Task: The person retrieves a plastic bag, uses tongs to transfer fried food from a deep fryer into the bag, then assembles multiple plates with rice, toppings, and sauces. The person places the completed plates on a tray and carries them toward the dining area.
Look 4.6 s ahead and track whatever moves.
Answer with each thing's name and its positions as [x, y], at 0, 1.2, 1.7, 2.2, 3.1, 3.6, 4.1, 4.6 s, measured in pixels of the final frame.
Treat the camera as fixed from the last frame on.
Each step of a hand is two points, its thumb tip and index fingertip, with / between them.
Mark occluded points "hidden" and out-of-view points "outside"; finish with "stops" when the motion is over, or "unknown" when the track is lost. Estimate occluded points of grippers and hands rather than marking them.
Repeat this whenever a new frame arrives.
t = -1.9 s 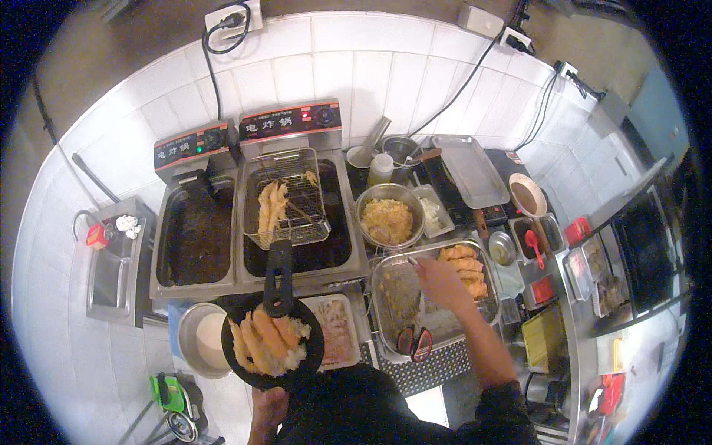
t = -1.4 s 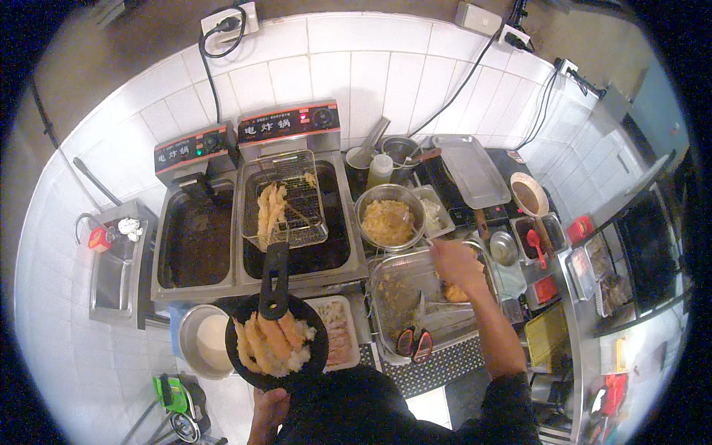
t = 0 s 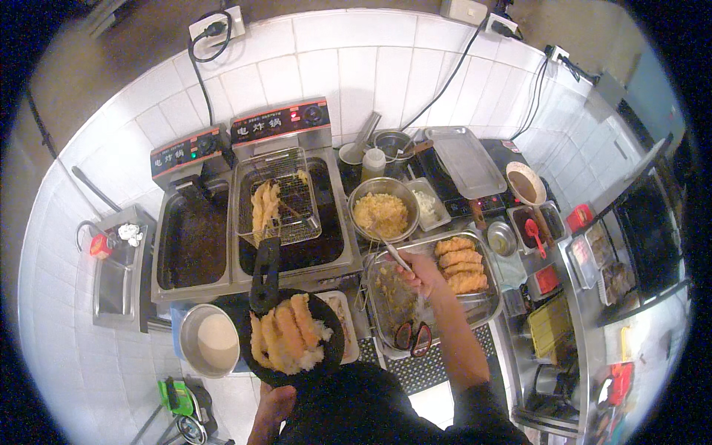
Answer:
black bowl of rice and shrimp tempura: [291, 338] [412, 270] [410, 264] [406, 271] [390, 330] [494, 376] [573, 363] [588, 365]
metal mesh skimmer: [393, 251] [449, 298] [448, 290] [452, 274] [399, 254] [399, 254] [399, 254] hidden
left hand: [293, 388]/[289, 360] [397, 303]/[401, 288] [390, 305]/[396, 292] [381, 314]/[386, 291] [354, 368]/[367, 342] [454, 399]/[469, 381] [460, 383]/[468, 365] [435, 380]/[427, 366]
right hand: [401, 251]/[388, 259] [462, 328]/[463, 324] [466, 322]/[469, 310] [473, 310]/[479, 293] [468, 329]/[463, 322] [473, 408]/[482, 395] [560, 378]/[562, 377] [571, 374]/[568, 371]

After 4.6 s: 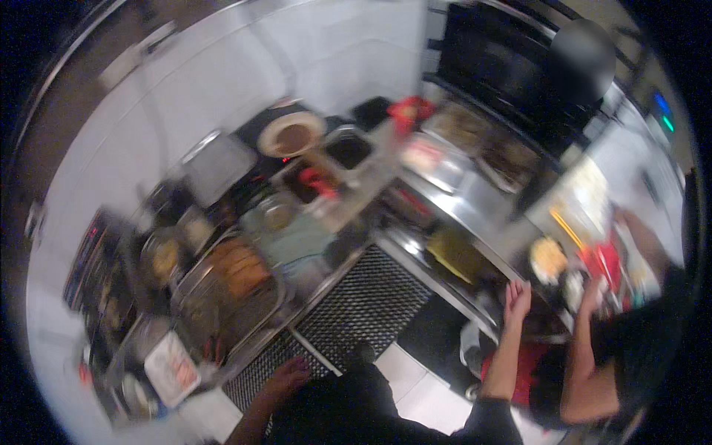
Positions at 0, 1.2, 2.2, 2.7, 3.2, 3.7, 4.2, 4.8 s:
left hand: [304, 373]/[301, 359] outside unknown
right hand: [527, 282]/[524, 279] [247, 428]/[249, 425] outside outside outside unknown

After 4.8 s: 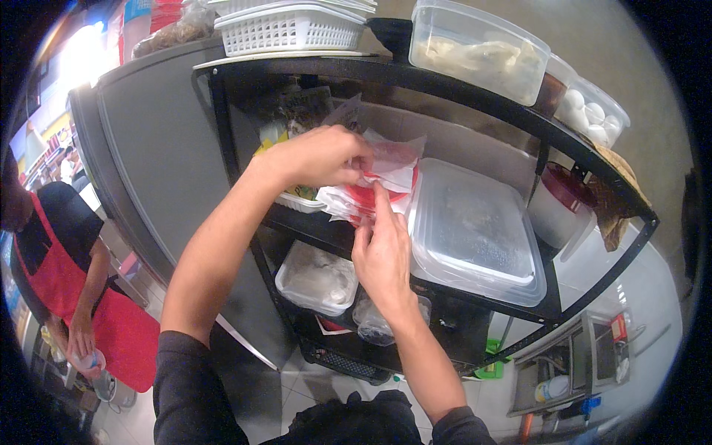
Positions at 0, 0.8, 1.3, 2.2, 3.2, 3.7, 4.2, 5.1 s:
red oval basket with paper liner: [387, 159] [398, 142] [544, 370] outside hidden hidden hidden hidden
left hand: [355, 177]/[362, 169] [372, 171]/[375, 158] [473, 428]/[495, 418] outside unknown
right hand: [367, 223]/[382, 183] [400, 346]/[416, 300] [541, 409]/[548, 380] outside unknown

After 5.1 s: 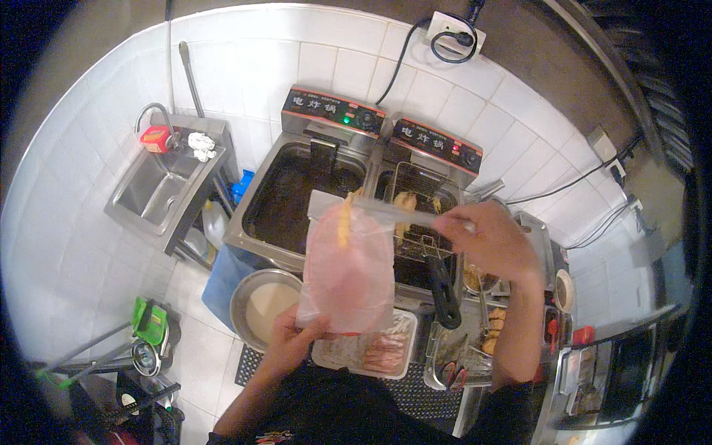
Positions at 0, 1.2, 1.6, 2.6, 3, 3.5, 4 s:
red oval basket with paper liner: [348, 265] [345, 273] [341, 276] [354, 270] [352, 273] [338, 263] [352, 250]
metal tongs: [412, 216] [430, 221] [444, 200] [416, 229] [432, 211] [443, 222] [408, 261]
shrimp tempura piece: [345, 221] [342, 227] [336, 230] [346, 234] [331, 239] [314, 233] [324, 219]
shrimp tempura piece: hidden [366, 238] [349, 246] [360, 242] [357, 241] [341, 231] [352, 217]
shrimp tempura piece: hidden hidden hidden [355, 220] [345, 230] [327, 221] [338, 207]
shrimp tempura piece: hidden hidden hidden [419, 218] [419, 218] [419, 218] [367, 224]
left hand: [324, 318]/[328, 307] [322, 322]/[325, 312] [321, 325]/[324, 314] [334, 318]/[335, 313] [333, 321]/[333, 313] [322, 316]/[326, 307] [338, 304]/[343, 297]
right hand: [439, 223]/[446, 227] [464, 230]/[468, 223] [462, 210]/[472, 210] [445, 246]/[445, 238] [450, 226]/[457, 224] [452, 232]/[459, 233] [429, 289]/[439, 277]

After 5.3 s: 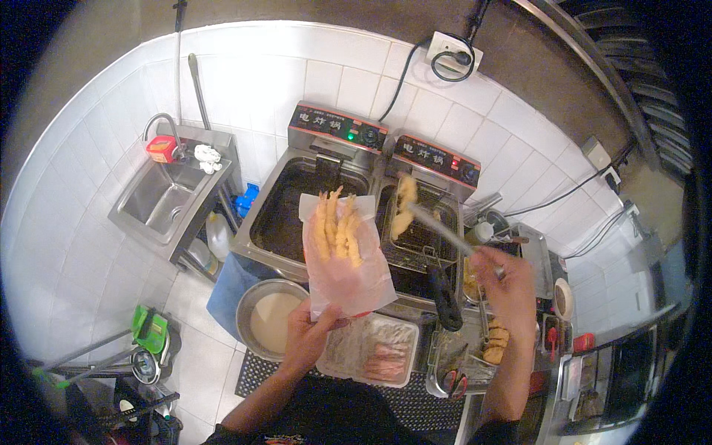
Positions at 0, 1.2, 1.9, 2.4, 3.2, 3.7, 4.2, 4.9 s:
red oval basket with paper liner: [345, 257] [340, 260] [331, 261] [338, 260] [346, 267] [320, 293] [325, 305] [377, 348]
metal tongs: [454, 238] [412, 242] [436, 220] [447, 215] [460, 221] [440, 253] stops
shrimp tempura piece: [354, 243] [344, 248] [338, 249] [343, 247] hidden hidden hidden hidden
shrimp tempura piece: [404, 207] [358, 243] [353, 243] [356, 243] [366, 251] hidden hidden hidden
small tempura piece: hidden hidden hidden [410, 210] [350, 249] hidden hidden hidden
left hand: [337, 307]/[340, 300] [333, 309]/[337, 302] [326, 310]/[329, 301] [329, 311]/[332, 302] [334, 316]/[335, 307] [304, 344]/[303, 330] [314, 357]/[307, 342] [353, 394]/[353, 387]
right hand: [474, 258]/[474, 258] [431, 256]/[437, 253] [447, 228]/[457, 228] [460, 228]/[465, 225] [470, 236]/[478, 234] [480, 311]/[490, 313] [467, 318]/[479, 301] [481, 325]/[478, 326]

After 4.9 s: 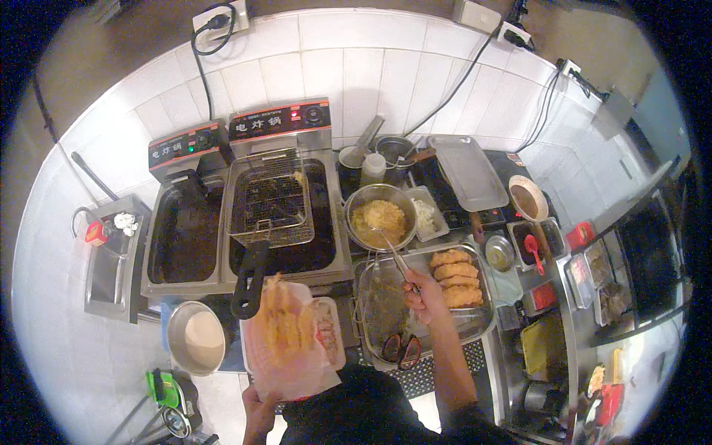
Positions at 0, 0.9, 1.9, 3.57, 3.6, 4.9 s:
metal mesh skimmer: [397, 257] [436, 285] [451, 247] [430, 304] [430, 304] hidden
red oval basket with paper liner: [287, 338] [394, 270] [378, 276] [503, 404] [506, 404] [564, 360]
left hand: [277, 392]/[278, 384] [374, 314]/[375, 303] [358, 323]/[361, 313] [473, 412]/[477, 406] [477, 412]/[480, 406] [554, 365]/[554, 361]
right hand: [409, 273]/[406, 274] [463, 326]/[467, 303] [473, 290]/[476, 270] outside outside [573, 395]/[573, 401]

